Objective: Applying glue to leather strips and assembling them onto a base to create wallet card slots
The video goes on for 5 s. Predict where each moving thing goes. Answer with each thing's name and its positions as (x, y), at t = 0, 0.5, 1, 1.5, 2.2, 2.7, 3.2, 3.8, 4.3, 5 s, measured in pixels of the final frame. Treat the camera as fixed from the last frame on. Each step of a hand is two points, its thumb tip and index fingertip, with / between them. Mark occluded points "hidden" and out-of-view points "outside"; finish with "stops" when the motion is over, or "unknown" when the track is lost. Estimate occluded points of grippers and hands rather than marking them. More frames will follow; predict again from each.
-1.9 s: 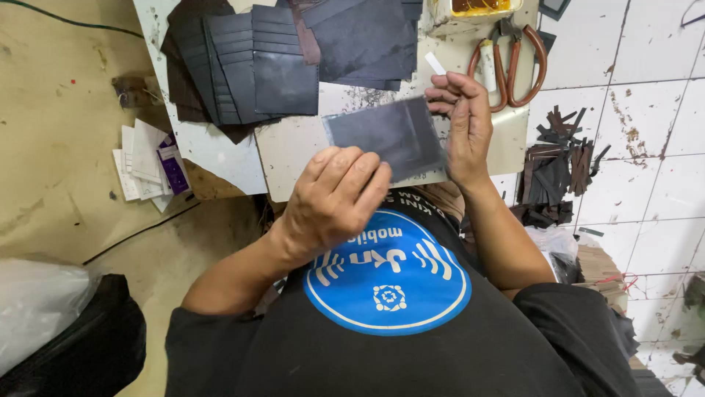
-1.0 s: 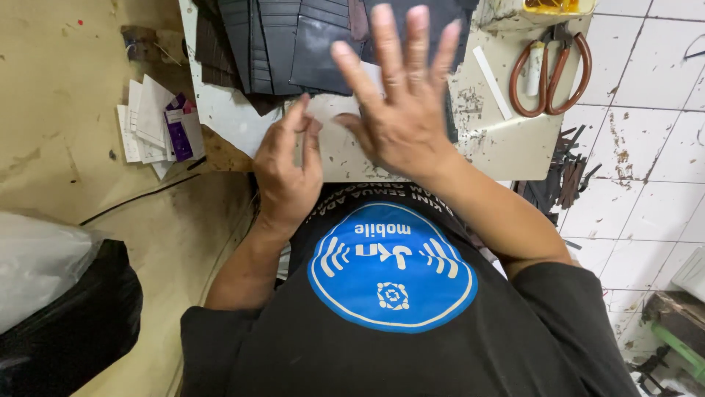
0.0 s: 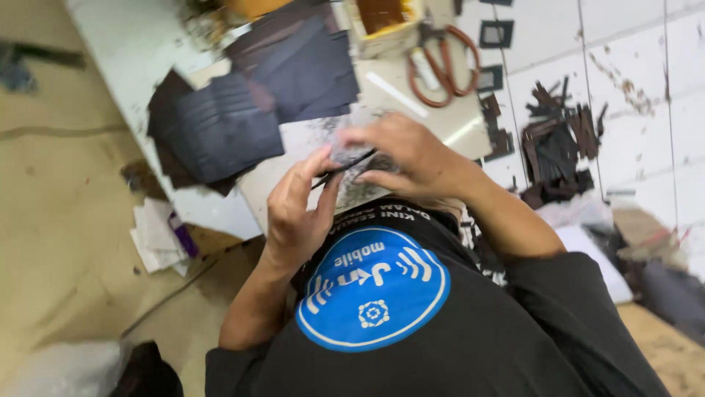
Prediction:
black leather wallet panel: (346, 168) (564, 86) (527, 78) hidden hidden hidden hidden hidden hidden hidden
white glue applicator stick: (425, 69) (425, 69) (425, 69) (425, 69) (425, 69) (428, 60) (432, 49) outside outside (391, 20)
black card slot strip with lining: hidden hidden hidden hidden (294, 81) (294, 81) (294, 81) (305, 70) (309, 92) (339, 173)
black leather panel with card slots: (245, 117) (245, 117) (245, 117) (245, 117) (245, 117) (242, 113) (237, 129) (218, 147) stops
left hand: (343, 175)/(329, 145) (421, 157)/(423, 132) (430, 146)/(430, 124) (431, 151)/(432, 129) (263, 152)/(262, 139) (279, 135)/(212, 102) (255, 126)/(175, 100) (286, 60)/(275, 41) (294, 77)/(292, 75) (324, 155)/(331, 144)
right hand: (357, 182)/(340, 136) (581, 89)/(589, 97) (530, 90)/(541, 87) (531, 97)/(547, 74) (387, 106)/(389, 93) (408, 80)/(412, 71) (429, 69)/(440, 55) outside outside (387, 3)/outside

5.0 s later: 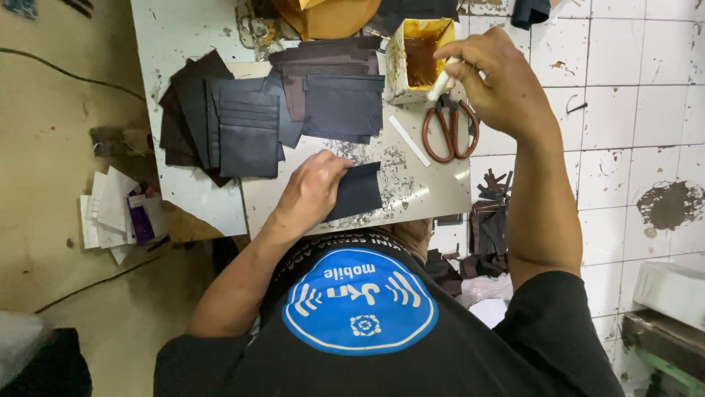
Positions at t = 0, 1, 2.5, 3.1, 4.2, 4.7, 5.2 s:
white glue applicator stick: (443, 81) (392, 155) (321, 179) (323, 186) (377, 160) (363, 163) (369, 153)
black card slot strip with lining: (348, 192) (344, 181) (342, 185) (343, 186) (273, 88) hidden hidden
left hand: (341, 171)/(350, 164) (372, 196)/(364, 176) (296, 170)/(294, 149) (303, 174)/(296, 148) (255, 66)/(257, 56) unknown
right hand: (448, 67)/(437, 61) (396, 151)/(395, 144) (328, 174)/(321, 169) (328, 180)/(322, 175) (394, 152)/(388, 147) (376, 151)/(369, 149) (375, 148)/(378, 137)

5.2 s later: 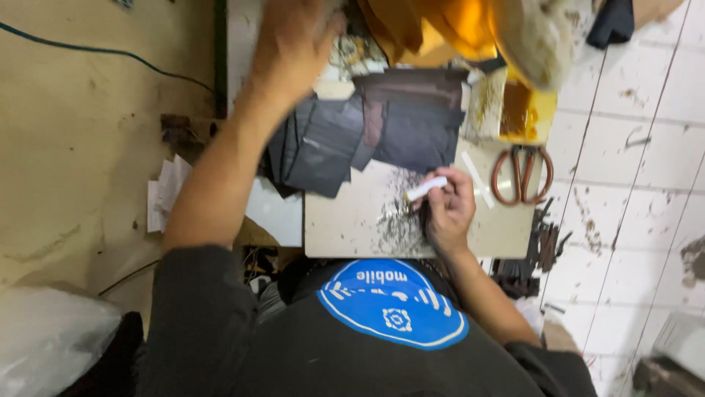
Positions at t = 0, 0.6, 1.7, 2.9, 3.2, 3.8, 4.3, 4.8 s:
white glue applicator stick: (426, 189) (485, 193) (463, 208) (500, 204) (479, 212) (444, 202) (445, 209) (433, 226)
black card slot strip with lining: (418, 135) (414, 131) (409, 235) (403, 235) (407, 226) (394, 214) stops
black card slot strip with lining: hidden hidden (445, 183) (392, 163) stops
left hand: (358, 49)/(352, 33) (416, 121)/(414, 107) (414, 223)/(419, 221) (407, 226)/(405, 209) (408, 214)/(406, 210) (425, 229)/(419, 212) (424, 229)/(419, 212) (358, 200)/(357, 191)
right hand: (435, 187)/(439, 175) (498, 191)/(495, 178) (467, 209)/(475, 200) (513, 201)/(522, 181) (485, 210)/(493, 197) (446, 205)/(449, 196) (449, 211)/(451, 199) (443, 229)/(450, 220)

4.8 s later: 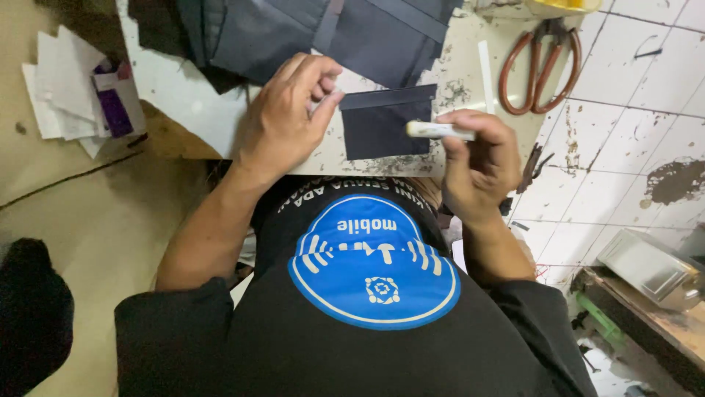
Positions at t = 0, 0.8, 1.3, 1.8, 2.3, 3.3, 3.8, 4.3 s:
white glue applicator stick: (439, 130) (358, 132) (488, 104) (478, 96) (479, 91) outside outside (514, 122)
black card slot strip with lining: (388, 124) (382, 126) (386, 133) outside outside hidden hidden hidden
black card slot strip with lining: (386, 42) (386, 42) (386, 42) (386, 42) (386, 42) (386, 40) (430, 133) (396, 129)
left hand: (337, 94)/(337, 79) (335, 100)/(335, 82) (365, 113)/(360, 102) outside outside (392, 20)/outside (422, 115)/(427, 118) (415, 135)/(422, 119)
right hand: (452, 135)/(464, 123) (362, 133)/(362, 121) (508, 110)/(516, 100) (492, 98)/(498, 88) (490, 95)/(496, 84) outside outside (523, 123)/(534, 105)

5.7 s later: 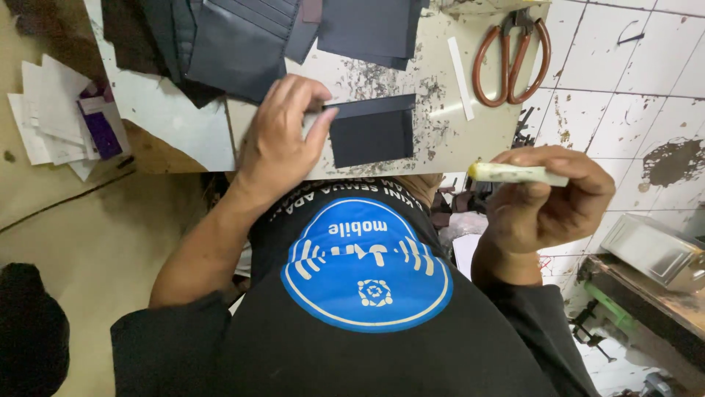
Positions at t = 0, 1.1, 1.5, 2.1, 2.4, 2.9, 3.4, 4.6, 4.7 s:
white glue applicator stick: (518, 174) (340, 137) (461, 112) (439, 91) (430, 89) (425, 82) (437, 89) (425, 118) (422, 115)
black card slot strip with lining: (371, 131) (360, 137) (367, 136) outside outside outside outside hidden hidden
black card slot strip with lining: (368, 26) (368, 26) (368, 26) (368, 26) (368, 26) (368, 26) (373, 12) (359, 133) (359, 131)
left hand: (330, 112)/(325, 102) (313, 114)/(304, 99) (353, 121)/(342, 101) outside outside outside outside (397, 161)/(389, 134) (397, 161)/(387, 135)
right hand: (541, 184)/(556, 168) (346, 137)/(346, 126) (481, 113)/(485, 103) (455, 89)/(457, 82) (443, 89)/(444, 81) (437, 83)/(436, 72) (452, 84)/(463, 60) (431, 118)/(437, 109) (426, 117)/(432, 108)

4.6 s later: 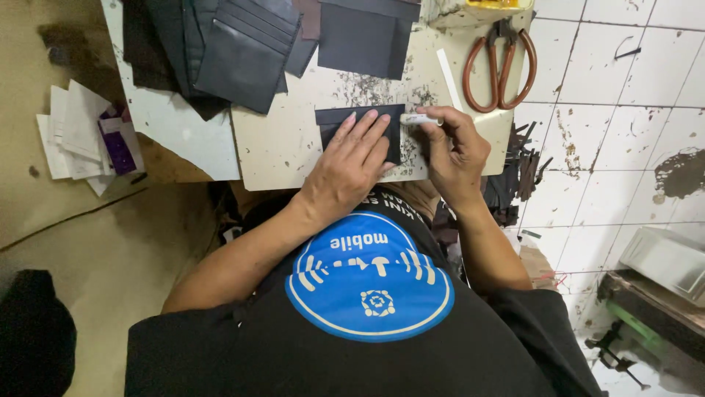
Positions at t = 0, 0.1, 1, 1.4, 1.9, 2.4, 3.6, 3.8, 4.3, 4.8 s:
white glue applicator stick: (421, 119) (418, 117) (400, 140) (332, 130) (328, 135) (455, 126) (419, 97) (419, 96) (414, 117) (409, 114)
black card slot strip with lining: (360, 136) (360, 135) (360, 138) (354, 141) (356, 142) (368, 143) outside outside stops
black leather panel with card slots: (247, 57) (247, 57) (247, 57) (247, 57) (247, 57) (247, 57) (247, 57) (247, 57) (264, 47) (289, 64)
left hand: (397, 162)/(388, 137) (397, 161)/(386, 138) (312, 109)/(308, 92) (308, 115)/(303, 95) (311, 120)/(303, 96) (364, 123)/(359, 111) outside outside (294, 59)/outside (310, 56)/outside
right hand: (426, 119)/(431, 110) (422, 118)/(427, 110) (413, 144)/(422, 136) (339, 134)/(343, 125) (334, 137)/(334, 129) (476, 122)/(480, 115) (438, 95)/(440, 91) (436, 93)/(438, 87) (437, 105)/(438, 102) (433, 102)/(432, 98)

